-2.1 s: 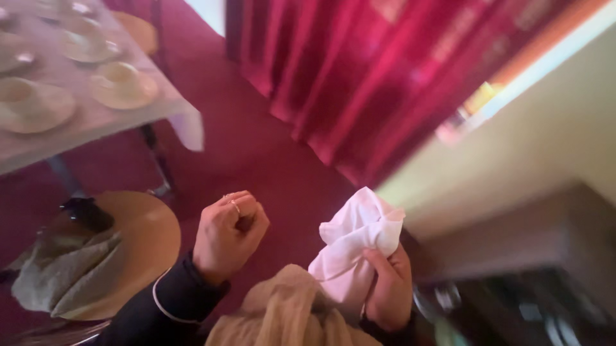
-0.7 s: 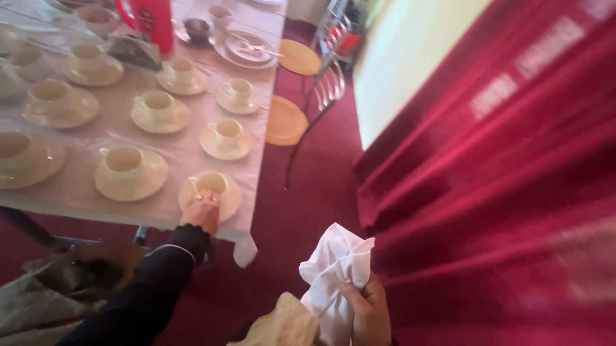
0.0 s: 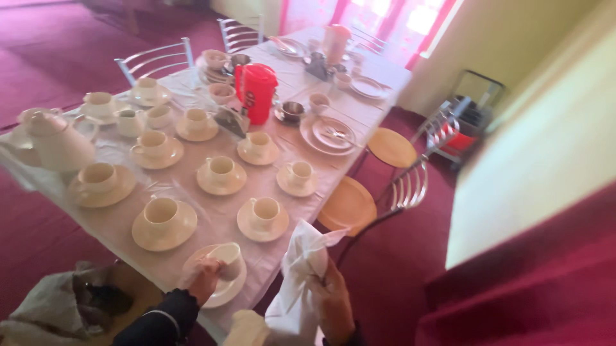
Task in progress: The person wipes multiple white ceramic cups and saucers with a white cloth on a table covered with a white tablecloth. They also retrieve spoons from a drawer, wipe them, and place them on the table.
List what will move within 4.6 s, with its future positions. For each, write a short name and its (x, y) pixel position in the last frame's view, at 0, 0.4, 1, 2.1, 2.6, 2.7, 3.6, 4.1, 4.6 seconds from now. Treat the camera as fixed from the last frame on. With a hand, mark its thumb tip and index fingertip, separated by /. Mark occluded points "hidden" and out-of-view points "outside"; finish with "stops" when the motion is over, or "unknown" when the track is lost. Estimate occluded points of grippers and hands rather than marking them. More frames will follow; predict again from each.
white cloth: (301, 274) (267, 241) (261, 224) (271, 259) (271, 277) (270, 277) (260, 270) (286, 271) (278, 273)
white ceramic cup: (225, 260) (249, 254) (250, 234) (257, 270) (255, 241) (252, 241) (241, 253) (271, 256) (259, 256)
left hand: (219, 270)/(223, 268) (248, 254)/(255, 242) (242, 235)/(254, 226) (256, 250)/(263, 253) (260, 245)/(253, 225) (265, 243)/(253, 220) (245, 241)/(240, 237) (197, 292)/(170, 279) (194, 281)/(191, 282)
right hand: (308, 278)/(306, 253) (272, 263)/(259, 241) (275, 250)/(254, 224) (287, 245)/(266, 243) (284, 238)/(265, 237) (281, 238)/(260, 237) (244, 269)/(243, 263) (276, 275)/(275, 272) (265, 274)/(264, 271)

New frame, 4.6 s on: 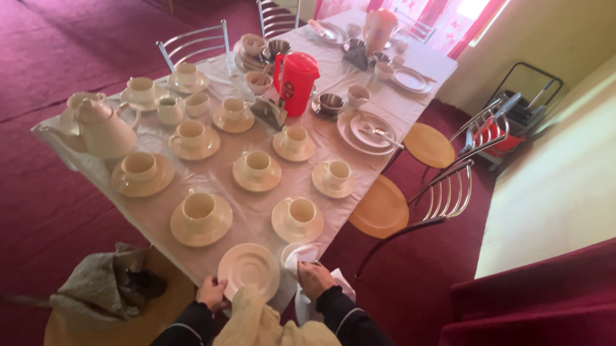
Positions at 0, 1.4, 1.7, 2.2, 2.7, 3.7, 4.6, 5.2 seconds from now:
white cloth: (313, 277) (290, 253) (321, 227) (290, 248) (342, 220) (280, 282) (321, 289) (302, 284)
white ceramic cup: (295, 258) hidden hidden hidden hidden (302, 254) (295, 259) (278, 252)
white ceramic saucer: (248, 273) (295, 231) (307, 251) (281, 227) (306, 250) (303, 238) (245, 263) (240, 262)
left hand: (229, 274)/(225, 275) (261, 271)/(251, 226) (278, 263)/(268, 228) (246, 244)/(239, 215) (249, 242)/(246, 229) (270, 257)/(281, 240) (241, 290)/(252, 275) (248, 300)/(255, 291)
right hand: (300, 276)/(299, 273) (275, 280)/(268, 263) (297, 243)/(295, 224) (289, 267)/(279, 252) (326, 230)/(326, 216) (287, 275)/(277, 263) (309, 259)/(317, 261) (296, 255)/(299, 252)

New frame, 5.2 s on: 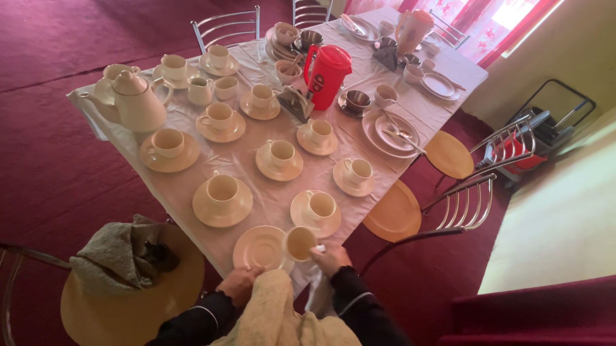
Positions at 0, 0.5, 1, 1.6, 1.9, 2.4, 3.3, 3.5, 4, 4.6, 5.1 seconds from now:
white cloth: (316, 279) (291, 280) (317, 274) (346, 229) (353, 235) (353, 269) (368, 294) (359, 295) (332, 287) (328, 279) (317, 288)
white ceramic cup: (299, 244) (267, 247) stops
white ceramic cup: (222, 192) (222, 192) (224, 192) (324, 221) (337, 223) (359, 238) (347, 271) (335, 266) (326, 247) (318, 259) (312, 245)
left hand: (261, 288)/(268, 279) (222, 211)/(227, 201) (227, 197)/(229, 195) (324, 235)/(330, 224) (332, 234)/(338, 227) (333, 225)/(345, 224) (333, 239)/(341, 241) (326, 231)/(338, 235) (319, 230)/(322, 224) (309, 229)/(323, 237) (304, 230)/(309, 228)
right hand: (312, 249)/(315, 246) (284, 252)/(289, 252) (322, 246)/(321, 247) (338, 242)/(341, 215) (346, 235)/(357, 213) (391, 229)/(361, 216) (377, 234)/(356, 239) (370, 244)/(347, 244) (341, 265)/(331, 252) (309, 287)/(307, 264) (312, 266)/(307, 259)

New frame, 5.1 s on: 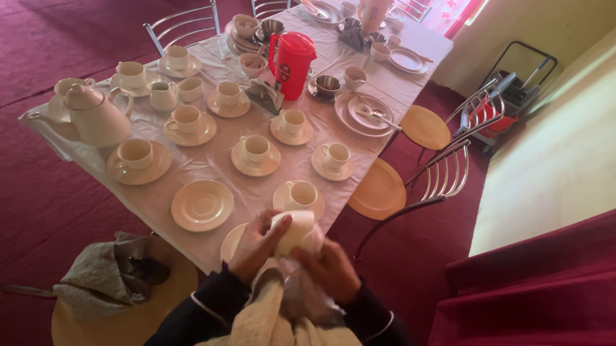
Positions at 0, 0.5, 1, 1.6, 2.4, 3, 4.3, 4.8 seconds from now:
white cloth: (304, 274) (336, 252) (335, 251) (321, 262) (301, 203) (295, 219) (322, 269) (304, 222)
white ceramic cup: (294, 234) (308, 238) (298, 238) stops
white ceramic saucer: (202, 206) (202, 206) (202, 204) (202, 199) (296, 237) (295, 231) (302, 237) (306, 226)
left hand: (285, 220)/(290, 218) (204, 215)/(198, 214) (202, 218)/(197, 223) (197, 212)/(193, 200) (270, 250)/(268, 213) (275, 247)/(269, 210) (257, 227)/(259, 218) (268, 223)/(278, 212)
right hand: (296, 253)/(291, 248) (305, 255)/(307, 248) (300, 258)/(298, 250) (338, 221)/(335, 223) (284, 220)/(285, 181) (285, 238)/(277, 209) (330, 212)/(323, 201) (281, 242)/(280, 215)

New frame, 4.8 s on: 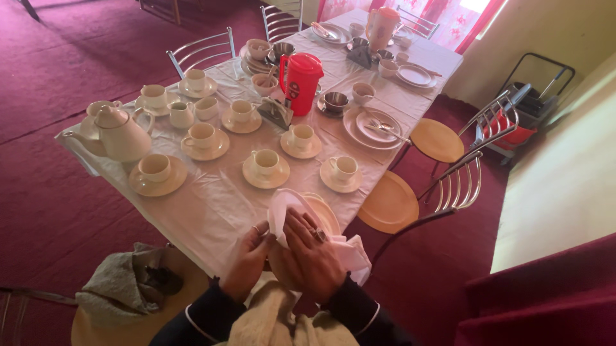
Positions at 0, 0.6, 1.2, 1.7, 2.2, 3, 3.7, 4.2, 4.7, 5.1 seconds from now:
white cloth: (308, 231) (298, 246) (344, 264) (354, 267) (350, 256) (320, 234) (322, 240) (337, 232) (325, 231) (337, 253)
white ceramic cup: (307, 249) (307, 249) (307, 249) (307, 249) (307, 247) (275, 236) (220, 219) (220, 217) (215, 215) (215, 215)
white ceramic saucer: (308, 233) (292, 214) (234, 200) (217, 213) (219, 219) stops
white ceramic cup: (308, 206) (308, 206) (308, 206) (308, 206) (308, 206) (308, 206) (308, 206) (309, 204) (311, 207) (331, 222)
left hand: (274, 232)/(285, 221) (281, 233)/(280, 218) (230, 216)/(241, 204) (222, 230)/(229, 218) (224, 243)/(231, 231) (271, 257)/(278, 217) (199, 248)/(200, 244) (196, 248)/(196, 243) (259, 195)/(264, 191) (307, 214)/(320, 215)
right hand: (286, 250)/(286, 224) (289, 252)/(287, 230) (352, 232)/(351, 228) (309, 273)/(310, 259) (311, 266)/(316, 260) (281, 256)/(279, 246) (330, 217)/(343, 205) (311, 223)/(308, 214) (338, 213)/(331, 207) (354, 214)/(342, 204)

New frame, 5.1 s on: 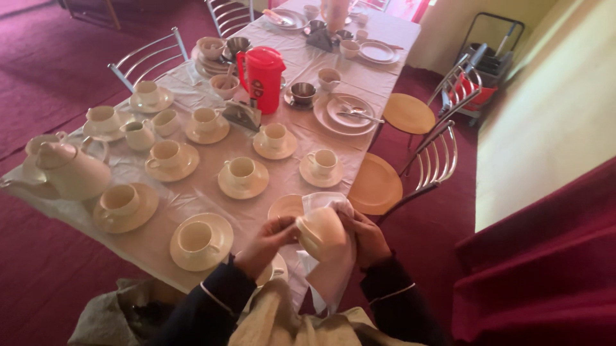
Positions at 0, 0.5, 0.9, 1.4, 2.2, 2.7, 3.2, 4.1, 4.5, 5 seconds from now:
white cloth: (332, 258) (333, 231) (330, 283) (342, 219) (359, 239) (362, 341) outside (474, 314) (421, 234) (363, 208)
white ceramic cup: (321, 232) (327, 239) (337, 230) (323, 219) (321, 244) (359, 311) (385, 300) (465, 314) (405, 240) (343, 200)
left hand: (294, 225)/(307, 222) (314, 232)/(319, 227) (312, 224)/(325, 221) (323, 231)/(327, 223) (326, 260)/(329, 247) (333, 286)/(347, 288) (352, 279)/(359, 268) (437, 286)/(448, 286) (384, 223)/(395, 226) (307, 211)/(311, 219)
right hand: (343, 215)/(329, 206) (348, 238)/(340, 221) (337, 246)/(339, 221) (335, 244)/(332, 221) (331, 254)/(319, 242) (374, 276)/(356, 276) (409, 306)/(385, 292) outside/(451, 319) (406, 272)/(392, 240) (358, 216)/(345, 203)

